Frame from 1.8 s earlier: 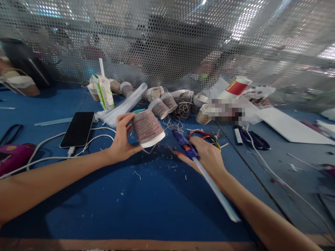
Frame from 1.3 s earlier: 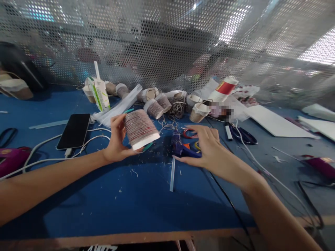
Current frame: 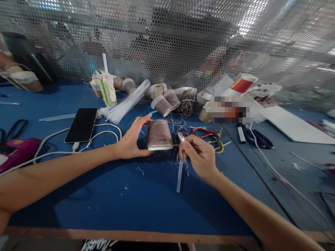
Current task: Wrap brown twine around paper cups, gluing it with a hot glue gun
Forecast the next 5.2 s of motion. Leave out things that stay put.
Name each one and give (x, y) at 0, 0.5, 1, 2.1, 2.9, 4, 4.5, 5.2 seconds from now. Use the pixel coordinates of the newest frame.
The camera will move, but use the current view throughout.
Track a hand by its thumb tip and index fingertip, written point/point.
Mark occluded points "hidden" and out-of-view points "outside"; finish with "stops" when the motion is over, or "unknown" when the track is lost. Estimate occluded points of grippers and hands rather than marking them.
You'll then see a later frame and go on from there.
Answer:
twine-wrapped paper cup: (160, 135) (159, 137) (152, 128) (154, 133) (159, 134) (156, 132) stops
left hand: (153, 150)/(153, 114) (151, 150)/(152, 115) (148, 140)/(142, 107) (151, 145)/(150, 113) (152, 150)/(145, 117) (154, 146)/(150, 117) (150, 144)/(148, 118) (150, 144)/(150, 118)
right hand: (181, 138)/(183, 151) (177, 139)/(181, 149) (190, 139)/(187, 139) (182, 159)/(180, 169) (203, 141)/(195, 161) (167, 179)/(171, 176) (203, 139)/(206, 143) (195, 115)/(204, 115)

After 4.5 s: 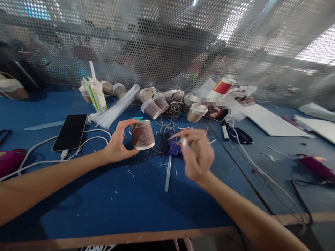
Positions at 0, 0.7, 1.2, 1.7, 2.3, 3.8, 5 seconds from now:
small twine cup basket with white trim and handle: (196, 112) (191, 111) (183, 118) (180, 121) (186, 114) (190, 112) (190, 113)
right hand: (185, 138)/(188, 142) (183, 116)/(191, 115) (180, 129)/(195, 120) (174, 126)/(181, 115) (179, 118)/(187, 115) (183, 116)/(190, 116) (184, 119)/(188, 120)

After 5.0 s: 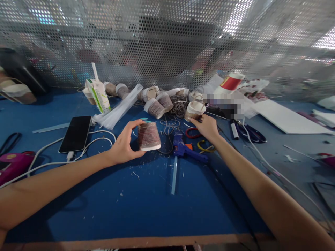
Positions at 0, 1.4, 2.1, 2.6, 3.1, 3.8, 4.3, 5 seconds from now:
small twine cup basket with white trim and handle: (195, 112) (202, 110) (203, 110) (200, 112) stops
right hand: (189, 119)/(193, 119) (194, 116)/(207, 114) (191, 121)/(205, 111) unknown

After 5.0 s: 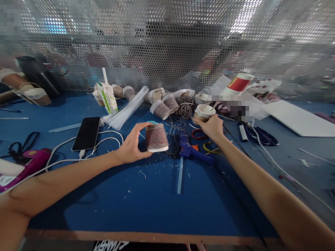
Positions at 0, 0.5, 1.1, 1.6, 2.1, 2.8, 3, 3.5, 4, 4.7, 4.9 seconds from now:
twine-wrapped paper cup: (157, 138) (157, 138) (156, 139) (156, 137) (157, 135) (156, 137) (159, 144) (160, 144) (156, 134) (156, 136) (156, 137)
small twine cup basket with white trim and handle: (204, 114) (207, 112) (211, 111) (202, 114) stops
left hand: (154, 150)/(151, 124) (154, 151)/(151, 124) (153, 151)/(151, 125) (155, 149)/(150, 123) (154, 149)/(149, 121) (151, 153)/(146, 123) (154, 158)/(153, 126) (156, 162)/(157, 126) (154, 147)/(149, 122) (153, 149)/(146, 123) (154, 152)/(148, 125)

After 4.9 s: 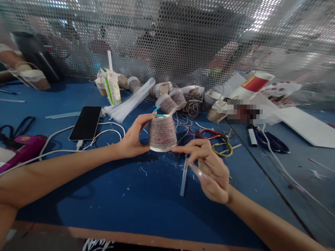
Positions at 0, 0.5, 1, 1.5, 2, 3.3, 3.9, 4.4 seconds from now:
twine-wrapped paper cup: (162, 133) (163, 131) (163, 133) (163, 135) (167, 150) (141, 110) (159, 123) (159, 127)
blue hot glue gun: (191, 144) (191, 144) (191, 144) (191, 144) (191, 144) (233, 126) (209, 158) (199, 161)
left hand: (159, 149)/(156, 118) (158, 147)/(155, 117) (159, 148)/(156, 118) (159, 152)/(156, 119) (160, 162)/(172, 132) (142, 133)/(127, 100) (153, 137)/(155, 108) (156, 142)/(158, 111)
right hand: (197, 173)/(190, 167) (216, 163)/(204, 154) (195, 173)/(182, 169) (211, 145)/(204, 145) (168, 162)/(179, 132) (211, 124)/(219, 132) (189, 155)/(194, 163) (185, 160)/(188, 167)

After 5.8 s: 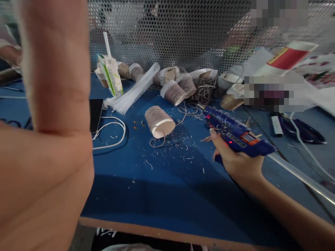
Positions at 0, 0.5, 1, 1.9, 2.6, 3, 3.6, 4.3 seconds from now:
blue hot glue gun: (239, 135) (231, 134) (234, 135) (211, 159) (210, 160) (218, 154) (222, 142) (209, 132)
right hand: (207, 132)/(214, 143) (205, 131)/(215, 143) (207, 132)/(210, 139) (194, 154)/(202, 162) (197, 155)/(208, 164) (203, 151)/(216, 161) (207, 144)/(219, 153) (198, 135)/(214, 132)

